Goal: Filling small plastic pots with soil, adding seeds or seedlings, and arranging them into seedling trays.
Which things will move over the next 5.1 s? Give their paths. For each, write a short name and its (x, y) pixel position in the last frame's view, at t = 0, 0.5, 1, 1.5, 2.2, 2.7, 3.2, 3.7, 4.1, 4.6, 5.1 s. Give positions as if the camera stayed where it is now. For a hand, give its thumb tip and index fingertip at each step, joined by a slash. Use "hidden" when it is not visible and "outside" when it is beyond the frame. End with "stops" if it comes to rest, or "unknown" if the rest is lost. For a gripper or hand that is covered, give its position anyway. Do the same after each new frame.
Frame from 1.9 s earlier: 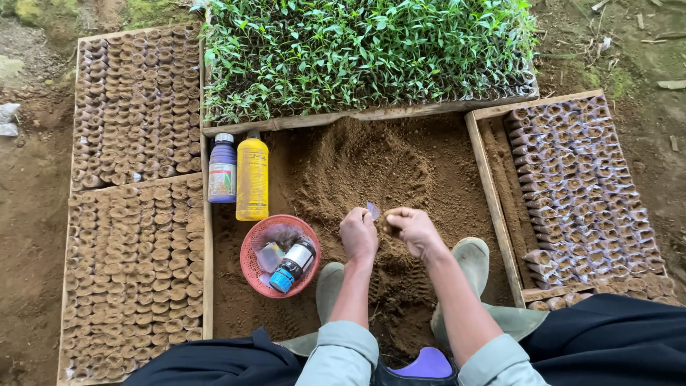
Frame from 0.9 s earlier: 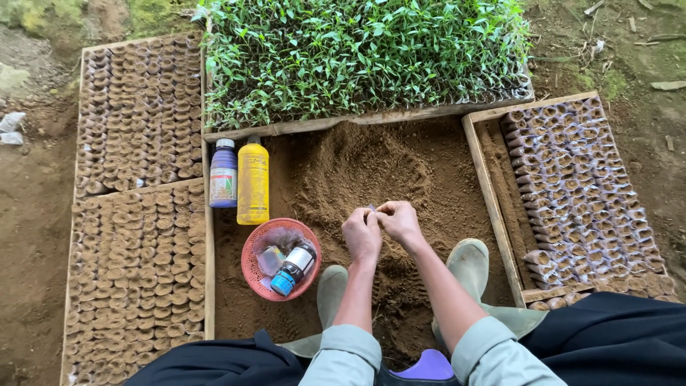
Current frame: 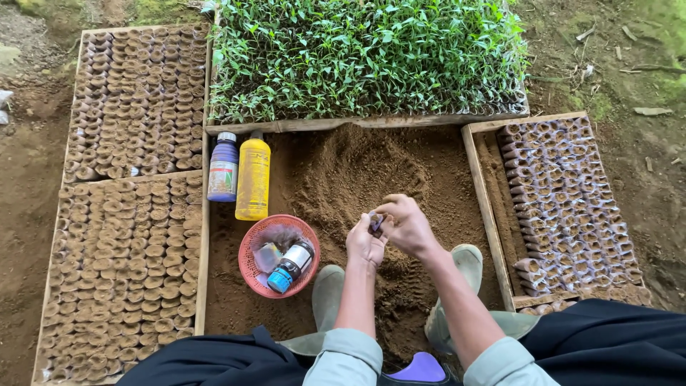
small clear plastic seedling bag: (376, 224) (373, 218) (359, 212) (363, 213) (373, 220) (375, 218) (376, 215) (375, 215) (371, 218) (369, 210) (371, 208)
left hand: (360, 213)/(371, 212) (364, 214)/(371, 212) (347, 209)/(351, 207) (352, 208)/(354, 203) (363, 208)/(368, 211) (366, 208)/(367, 212) (363, 207)/(363, 211) (364, 208)/(366, 212) (363, 205)/(369, 210) (355, 205)/(366, 205) (359, 202)/(368, 200)
right hand: (387, 222)/(375, 214) (384, 222)/(378, 203) (376, 262)/(378, 242) (375, 217)/(380, 208) (376, 213)/(375, 218) (382, 212)/(379, 213) (388, 208)/(382, 201) (388, 210)/(375, 201) (376, 206)/(372, 201) (391, 264)/(388, 254) (390, 203)/(386, 196)

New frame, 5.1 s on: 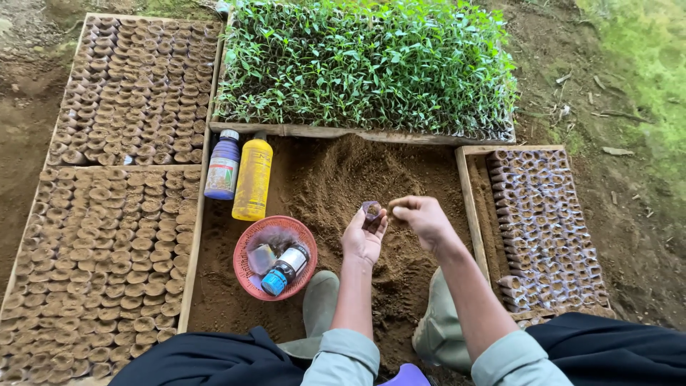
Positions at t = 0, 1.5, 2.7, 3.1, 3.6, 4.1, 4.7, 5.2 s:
small clear plastic seedling bag: (371, 214) (372, 219) (395, 222) (408, 234) (437, 248) (507, 282) (499, 284) (504, 278)
left hand: (360, 209)/(368, 207) (358, 213)/(369, 211) (379, 211)/(388, 213) (397, 216)/(407, 220) (431, 229)/(436, 238) (486, 248)/(476, 252) (504, 259)/(497, 268) (424, 247)/(420, 239)
right hand: (394, 210)/(390, 203) (373, 230)/(370, 228) (408, 210)/(404, 199) (404, 227)/(405, 218) (447, 239)/(443, 235) (516, 272)/(516, 267) (501, 268)/(502, 268) (445, 238)/(447, 237)

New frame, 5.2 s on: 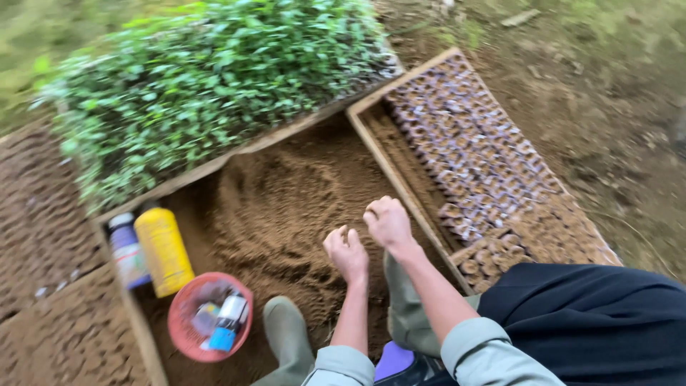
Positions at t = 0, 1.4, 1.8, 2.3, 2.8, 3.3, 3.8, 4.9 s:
small clear plastic seedling bag: hidden hidden (205, 294) (253, 261) (278, 248) (286, 245) (282, 244) (291, 249)
left hand: (353, 233)/(346, 228) (247, 275)/(253, 271) (239, 277)/(248, 271) (235, 263)/(249, 260) (263, 245)/(275, 248) (276, 242)/(265, 239) (268, 244)/(258, 243) (281, 241)/(284, 244)
right hand: (365, 217)/(368, 214) (195, 306)/(203, 308) (209, 293)/(209, 294) (253, 254)/(256, 252) (285, 239)/(288, 243) (293, 233)/(296, 241) (291, 237)/(297, 243) (292, 251)/(288, 247)

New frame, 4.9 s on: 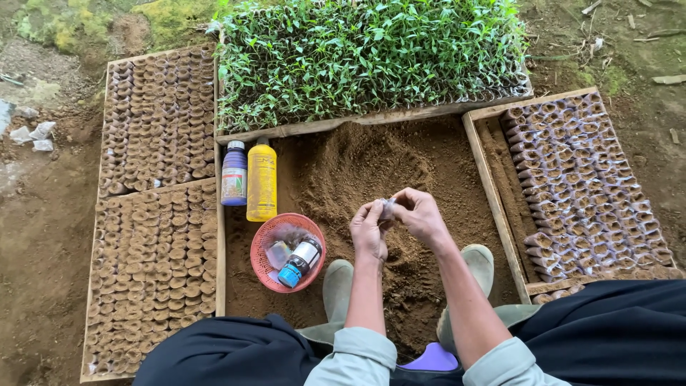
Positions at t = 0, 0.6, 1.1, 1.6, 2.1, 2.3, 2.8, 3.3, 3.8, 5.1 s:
small clear plastic seedling bag: (387, 209) (387, 212) (384, 209) (384, 214) (384, 211) (376, 213) (350, 208) (357, 203) (361, 198) (363, 197)
left hand: (377, 200)/(379, 204) (378, 200)/(385, 204) (371, 202)/(380, 208) (376, 201)/(381, 206) (375, 201)/(376, 203) (363, 200)/(366, 204) (335, 204)/(342, 201) (342, 201)/(351, 194) (347, 196)/(353, 190) (351, 194)/(359, 186)
right hand: (390, 209)/(388, 204) (389, 211)/(386, 208) (389, 200)/(389, 212) (388, 210)/(386, 208) (389, 212)/(390, 200) (389, 210)/(388, 202) (361, 211)/(361, 192) (389, 208)/(390, 203) (370, 186)/(366, 181) (367, 200)/(369, 197)

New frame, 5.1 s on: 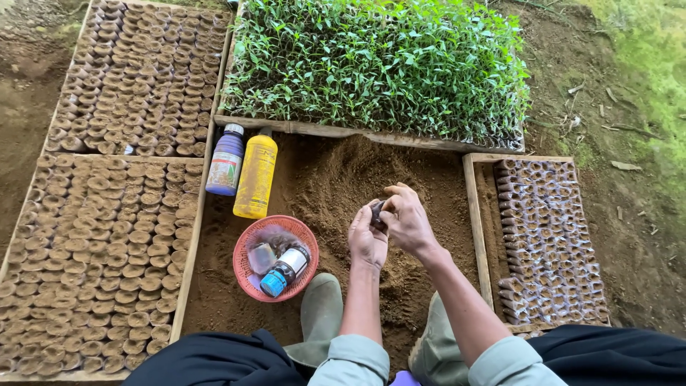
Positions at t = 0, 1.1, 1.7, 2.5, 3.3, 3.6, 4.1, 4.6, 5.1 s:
small clear plastic seedling bag: (377, 212) (378, 213) (382, 214) (381, 214) (360, 208) (363, 207) (370, 207) (370, 210) (372, 213)
left hand: (364, 205)/(373, 200) (366, 207)/(376, 199) (373, 205)/(381, 198) (368, 207)/(378, 202) (345, 205)/(348, 198) (350, 204)/(355, 196) (357, 205)/(363, 195) stops
right hand: (383, 216)/(386, 214) (377, 220)/(377, 214) (380, 213)/(382, 209) (386, 216)/(387, 213) (365, 259)/(361, 247) (386, 244)/(388, 239) (391, 192)/(386, 187) (383, 203)/(369, 196) (380, 206)/(376, 203)

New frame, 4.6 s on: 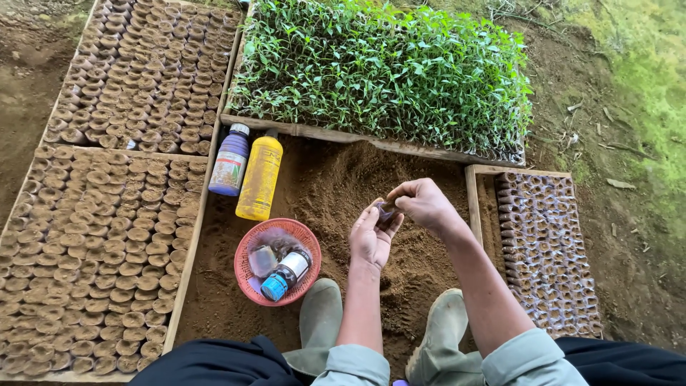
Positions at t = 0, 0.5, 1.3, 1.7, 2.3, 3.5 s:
small clear plastic seedling bag: (385, 212) (386, 215) (399, 214) (397, 213) (384, 208) (391, 203)
left hand: (373, 208)/(378, 199) (375, 209)/(381, 201) (372, 218)/(385, 222) (382, 204)/(394, 200) (370, 204)/(384, 198) (377, 197)/(387, 190)
right hand: (402, 206)/(387, 198) (395, 209)/(392, 205) (399, 214)/(397, 212) (411, 218)/(410, 210) (388, 257)/(391, 248) (409, 192)/(403, 187)

